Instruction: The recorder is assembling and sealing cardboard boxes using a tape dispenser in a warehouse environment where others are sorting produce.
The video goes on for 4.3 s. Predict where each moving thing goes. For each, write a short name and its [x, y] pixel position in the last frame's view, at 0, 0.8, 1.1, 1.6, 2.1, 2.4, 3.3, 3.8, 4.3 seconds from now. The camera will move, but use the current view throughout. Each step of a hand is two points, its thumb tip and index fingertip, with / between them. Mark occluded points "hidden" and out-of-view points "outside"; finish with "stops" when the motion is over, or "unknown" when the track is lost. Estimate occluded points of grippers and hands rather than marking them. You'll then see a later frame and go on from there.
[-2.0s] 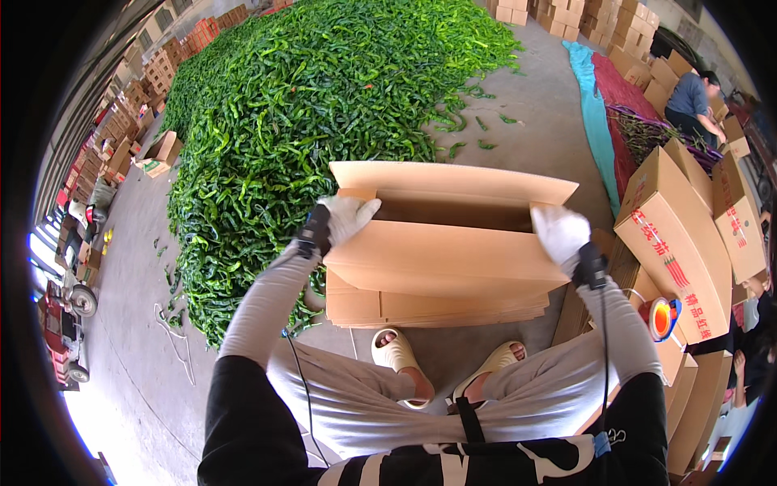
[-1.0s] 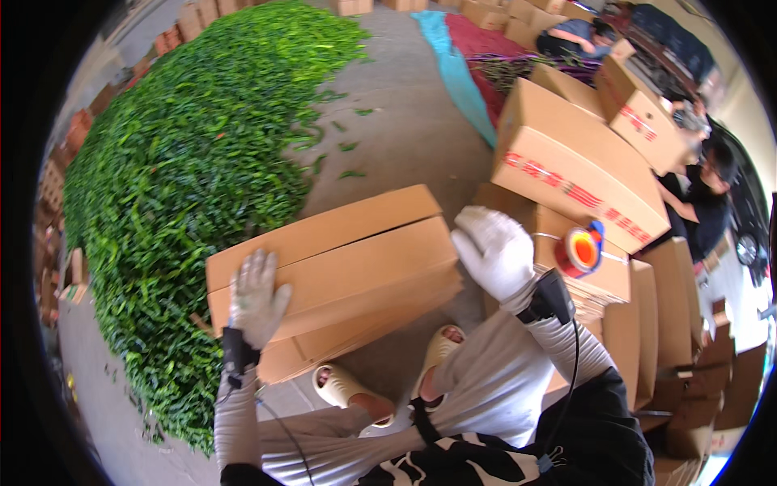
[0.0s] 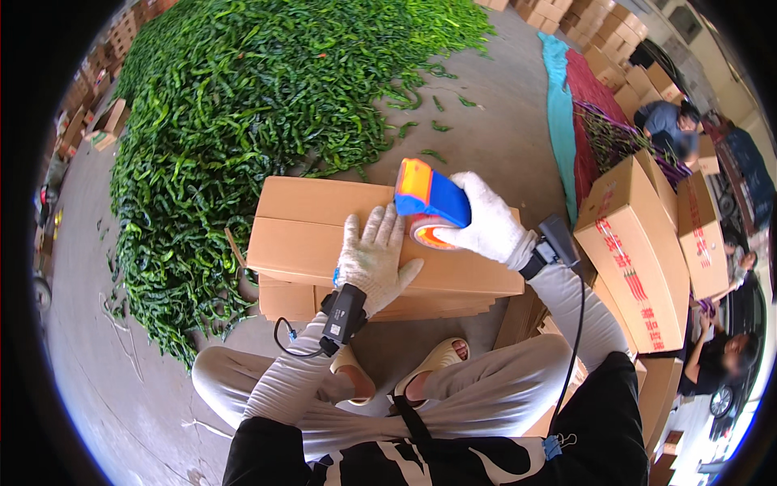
cardboard box: [382, 241] [349, 245] [349, 245] [349, 245] [346, 243] [359, 243] [358, 242] [360, 244] hidden
blue and orange tape dispenser: [430, 204] [411, 205] [375, 204] [347, 207] [333, 214] [345, 204] [286, 199] [458, 257] [511, 305]
left hand: [413, 257]/[394, 210] [386, 185]/[395, 174] [265, 175]/[274, 167] [233, 206]/[241, 201] [273, 231]/[271, 223] [315, 199]/[303, 161] [258, 200]/[262, 167] [256, 197]/[259, 164] unknown
right hand: [438, 228]/[453, 180] [426, 233]/[438, 182] [406, 228]/[415, 187] [381, 226]/[387, 191] [365, 231]/[363, 192] [370, 223]/[372, 179] [277, 205]/[287, 177] [474, 300]/[446, 261] [519, 331]/[504, 305]

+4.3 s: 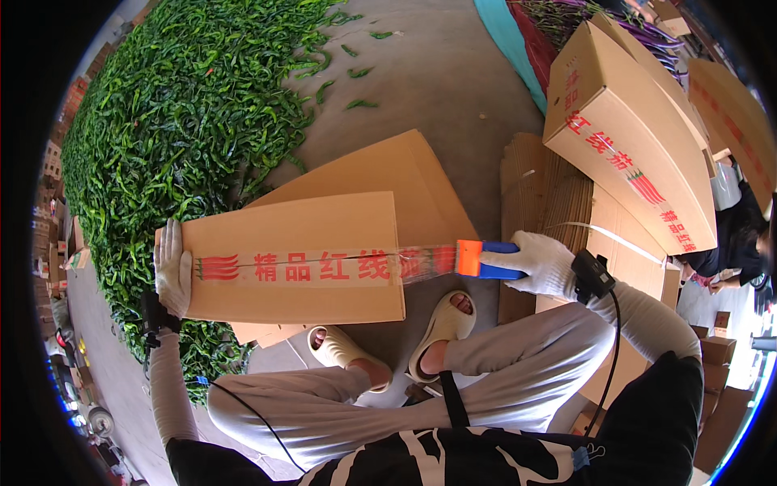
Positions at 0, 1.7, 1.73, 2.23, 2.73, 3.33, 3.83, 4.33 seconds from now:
cardboard box: hidden [617, 52] [620, 64] [579, 137] [633, 33] stops
blue and orange tape dispenser: [486, 260] hidden hidden [752, 357] [693, 257] [637, 254] stops
cardboard box: [382, 173] [382, 173] [382, 173] [382, 173] [382, 173] [330, 231] [295, 228] [292, 258]

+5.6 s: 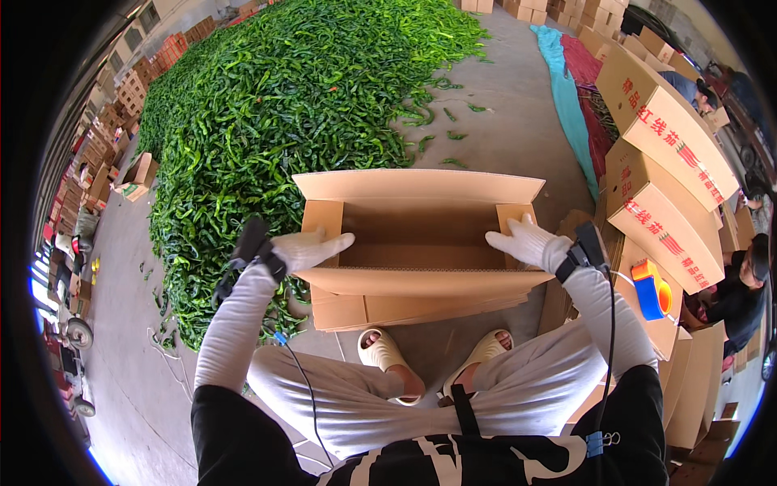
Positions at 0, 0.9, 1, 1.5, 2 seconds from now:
blue and orange tape dispenser: [651, 289] [651, 289] [651, 289] [643, 265] [646, 284]
cardboard box: [419, 237] [430, 225] [424, 229] [440, 234] [445, 237]
left hand: [350, 250]/[326, 234] [403, 185]/[385, 150] [403, 204]/[384, 166] [380, 249]/[375, 214] [397, 254]/[392, 220]
right hand: [490, 238]/[515, 230] [479, 283]/[476, 242] [476, 288]/[476, 248] [631, 254]/[643, 255] [635, 297]/[663, 276]

